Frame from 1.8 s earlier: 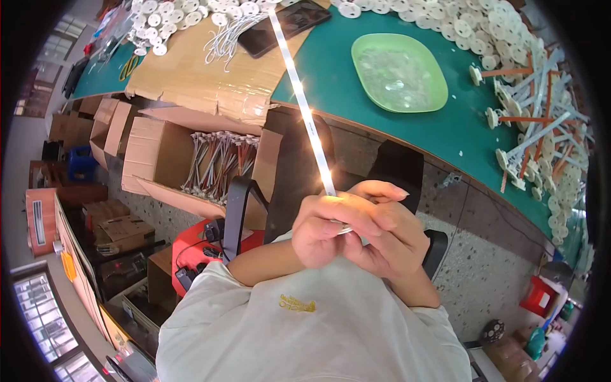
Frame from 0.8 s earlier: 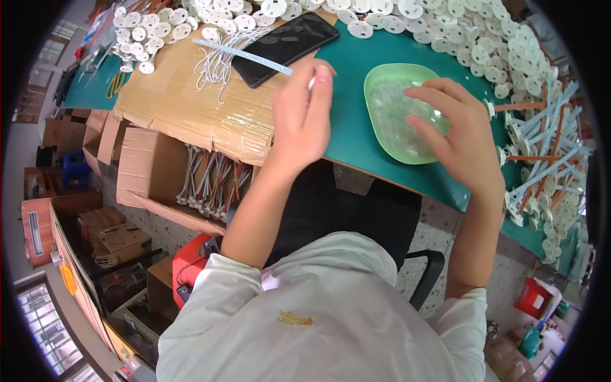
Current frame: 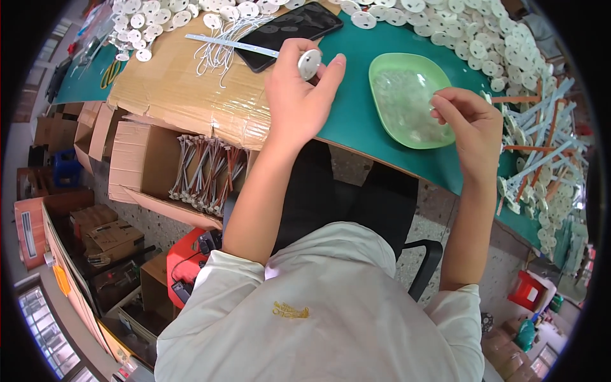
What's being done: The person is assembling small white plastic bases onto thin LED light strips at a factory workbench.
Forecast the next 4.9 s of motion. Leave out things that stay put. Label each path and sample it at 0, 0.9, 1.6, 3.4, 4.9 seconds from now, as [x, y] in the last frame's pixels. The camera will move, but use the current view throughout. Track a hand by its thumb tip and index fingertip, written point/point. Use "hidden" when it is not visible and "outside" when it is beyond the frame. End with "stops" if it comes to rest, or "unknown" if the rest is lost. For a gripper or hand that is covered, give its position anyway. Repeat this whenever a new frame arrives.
LED strip with white round base: [250, 48] [344, 192] [353, 187] [320, 249] hidden
small clear plastic tab: [432, 108] [403, 239] [405, 243] [377, 266] hidden
left hand: [338, 59]/[322, 57] [395, 244]/[383, 239] [396, 244]/[388, 241] [367, 279]/[391, 250] outside
right hand: [437, 102]/[434, 97] [405, 242]/[415, 234] [405, 246]/[412, 240] [386, 262]/[390, 264] [455, 141]/[459, 138]

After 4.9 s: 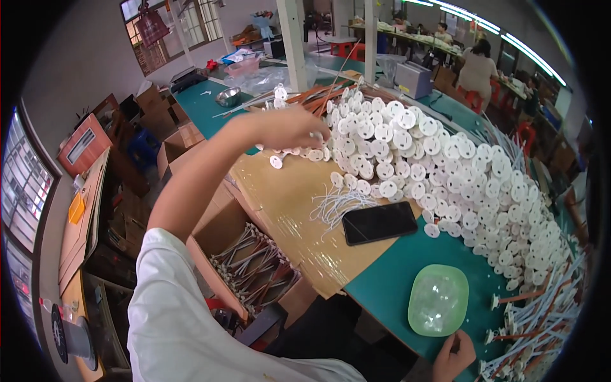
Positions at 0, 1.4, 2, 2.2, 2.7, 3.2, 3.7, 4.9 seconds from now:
LED strip with white round base: [510, 352] [510, 352] [518, 344] [518, 345] outside [484, 337] [467, 324] [410, 352]
left hand: [320, 147]/[325, 142] [423, 288]/[419, 289] [424, 286]/[416, 287] [422, 284]/[415, 285] outside outside outside/[425, 380] outside
right hand: [455, 330]/[459, 328] [445, 341]/[446, 341] [481, 365]/[491, 355] [485, 366]/[495, 354] outside outside outside outside

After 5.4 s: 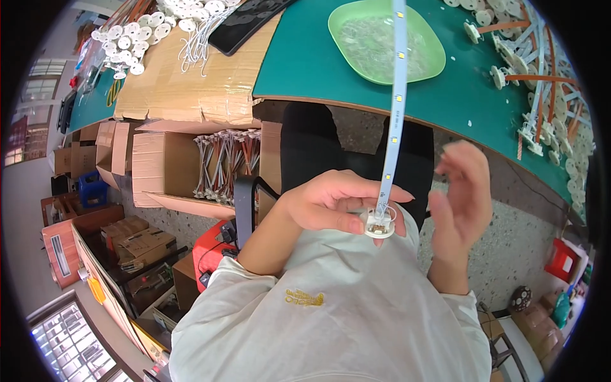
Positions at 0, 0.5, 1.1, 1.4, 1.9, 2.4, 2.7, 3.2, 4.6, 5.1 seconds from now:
LED strip with white round base: [398, 113] [517, 95] [525, 99] [520, 99] [537, 121] [468, 47] outside outside [237, 126] [293, 159]
small clear plastic tab: hidden hidden hidden hidden hidden hidden hidden [409, 38] [384, 185] [385, 194]
left hand: [357, 235]/[408, 196] [442, 128]/[448, 103] [449, 128]/[447, 108] [447, 127]/[448, 106] [452, 142]/[455, 117] [434, 155]/[444, 133] [319, 33]/[313, 13] [322, 38]/[314, 21] [332, 177]/[362, 115] [363, 207]/[384, 146]
right hand: [418, 204]/[438, 169] [466, 111]/[469, 101] [469, 113]/[473, 105] [468, 111]/[471, 105] [475, 122]/[480, 119] [449, 101]/[438, 79] [418, 51]/[414, 36] [421, 43]/[418, 35] [389, 187]/[397, 185] [400, 196]/[407, 198]

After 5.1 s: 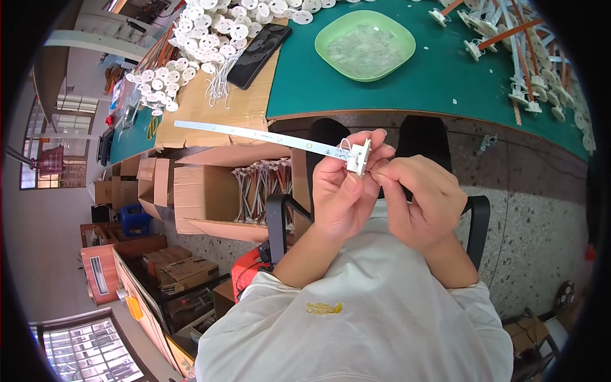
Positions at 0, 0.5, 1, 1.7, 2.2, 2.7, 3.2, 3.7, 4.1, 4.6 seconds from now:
LED strip with white round base: [270, 138] [278, 132] [281, 130] [280, 132] [282, 131] [303, 99] [315, 92] [182, 90] [126, 73] hidden
small clear plastic tab: [370, 172] [372, 181] [373, 172] [351, 163] [352, 162] hidden hidden hidden hidden hidden
left hand: [348, 183]/[362, 132] [363, 193]/[374, 141] [365, 192]/[374, 142] [336, 165]/[352, 131] [342, 166]/[355, 135] [343, 193]/[331, 116] [343, 201]/[339, 126] [226, 140]/[211, 103] [122, 73]/[124, 82] [135, 69]/[128, 74]
right hand: [386, 173]/[389, 171] [387, 179]/[386, 175] [384, 175]/[384, 171] [360, 166]/[362, 160] [361, 162]/[360, 158] [408, 154]/[404, 137] [365, 167]/[358, 164] [488, 70]/[480, 80] [446, 67]/[456, 79] [429, 61]/[445, 70]

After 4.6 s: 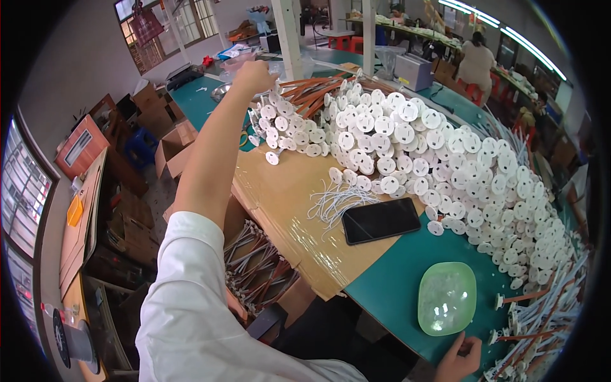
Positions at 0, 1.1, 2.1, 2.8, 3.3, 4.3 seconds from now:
LED strip with white round base: [530, 336] [530, 336] [468, 330] [438, 293] [410, 270] [380, 237]
left hand: [277, 78]/[266, 72] [394, 280]/[395, 286] outside outside/[412, 381] [387, 354]/[400, 354] [411, 301]/[419, 293]
right hand: [464, 332]/[466, 340] outside outside outside [383, 363]/[389, 359] [445, 316]/[447, 310]

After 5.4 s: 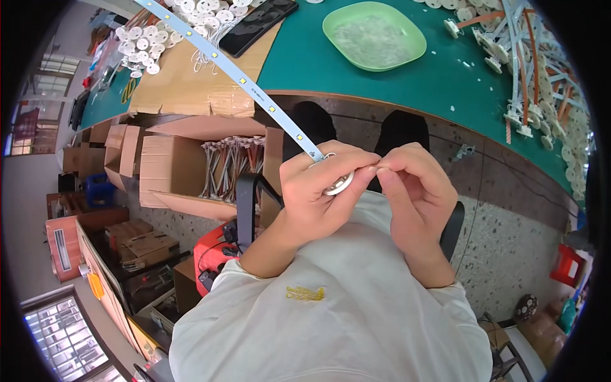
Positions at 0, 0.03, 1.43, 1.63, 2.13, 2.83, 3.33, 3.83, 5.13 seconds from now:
LED strip with white round base: [246, 84] [247, 86] [259, 88] [258, 91] [270, 143] [259, 164] [288, 123] [283, 119] [371, 73]
small clear plastic tab: [378, 167] [378, 168] [375, 184] [375, 184] [350, 189] hidden hidden hidden hidden
left hand: [368, 167]/[372, 161] [370, 169]/[373, 164] [364, 180]/[369, 173] [366, 180]/[370, 175] [305, 223]/[357, 169] [352, 248]/[367, 197] [297, 204]/[349, 211] [286, 192]/[343, 208] [341, 193]/[334, 134]
right hand: [383, 173]/[385, 164] [381, 176]/[383, 166] [381, 190]/[387, 183] [389, 186]/[386, 179] [369, 188]/[368, 185] [365, 205]/[365, 199] [345, 211]/[354, 203] [343, 203]/[350, 198] [385, 174]/[382, 171]

